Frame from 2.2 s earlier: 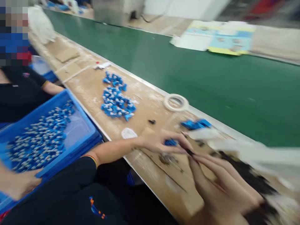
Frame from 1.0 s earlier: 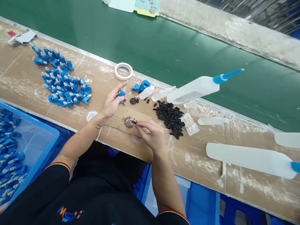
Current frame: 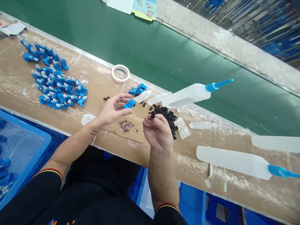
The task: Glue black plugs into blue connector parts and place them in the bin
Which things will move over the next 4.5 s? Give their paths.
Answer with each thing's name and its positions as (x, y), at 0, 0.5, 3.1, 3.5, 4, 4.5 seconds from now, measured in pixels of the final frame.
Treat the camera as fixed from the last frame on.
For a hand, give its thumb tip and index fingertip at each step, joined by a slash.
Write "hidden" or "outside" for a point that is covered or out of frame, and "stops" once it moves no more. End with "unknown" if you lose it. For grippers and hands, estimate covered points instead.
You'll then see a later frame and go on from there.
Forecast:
blue connector part: (130, 104) (136, 110) (162, 170) (165, 199) outside (145, 185)
left hand: (135, 112)/(132, 98) (136, 119)/(137, 107) (151, 180)/(160, 179) (152, 187)/(168, 198) (151, 200)/(171, 198) (144, 183)/(151, 182)
right hand: (152, 120)/(155, 116) (149, 116)/(154, 117) (157, 171)/(148, 163) outside/(169, 190) outside (144, 185)/(145, 187)

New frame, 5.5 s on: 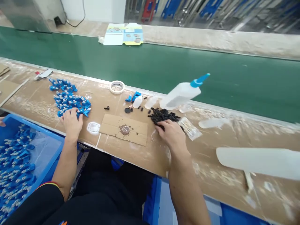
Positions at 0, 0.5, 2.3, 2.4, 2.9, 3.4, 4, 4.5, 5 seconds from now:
blue connector part: hidden (73, 113) (128, 140) (127, 140) (127, 142) (118, 111) (126, 117) (123, 113) (116, 97)
small black plug: hidden (164, 120) hidden hidden hidden (157, 120) (144, 118) (132, 118) (127, 128)
left hand: (82, 114)/(78, 110) (81, 113)/(77, 112) (138, 143)/(143, 139) (138, 144)/(143, 139) (134, 142)/(138, 139) (127, 113)/(127, 105) (134, 119)/(139, 112) (129, 112)/(133, 110) (117, 97)/(118, 88)
right hand: (158, 126)/(157, 125) (161, 120)/(164, 120) unknown

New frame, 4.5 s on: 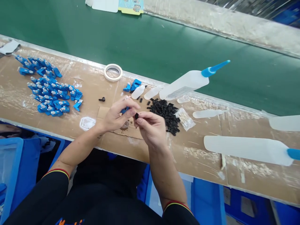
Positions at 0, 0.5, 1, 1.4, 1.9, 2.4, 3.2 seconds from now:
blue connector part: (125, 111) (115, 89) (129, 110) (130, 114) (133, 116) (151, 149) (157, 194)
small black plug: (136, 116) (127, 125) (145, 110) (134, 113) (141, 116) hidden hidden
left hand: (134, 110)/(137, 106) (118, 90)/(117, 76) (132, 100)/(131, 108) (134, 103)/(132, 113) (137, 118)/(135, 116) (146, 153)/(143, 154) (147, 176)/(154, 177)
right hand: (137, 120)/(138, 118) (132, 125)/(126, 127) (145, 113)/(148, 110) (135, 115)/(134, 114) (137, 119)/(139, 113) (158, 157)/(149, 148) (158, 196)/(157, 197)

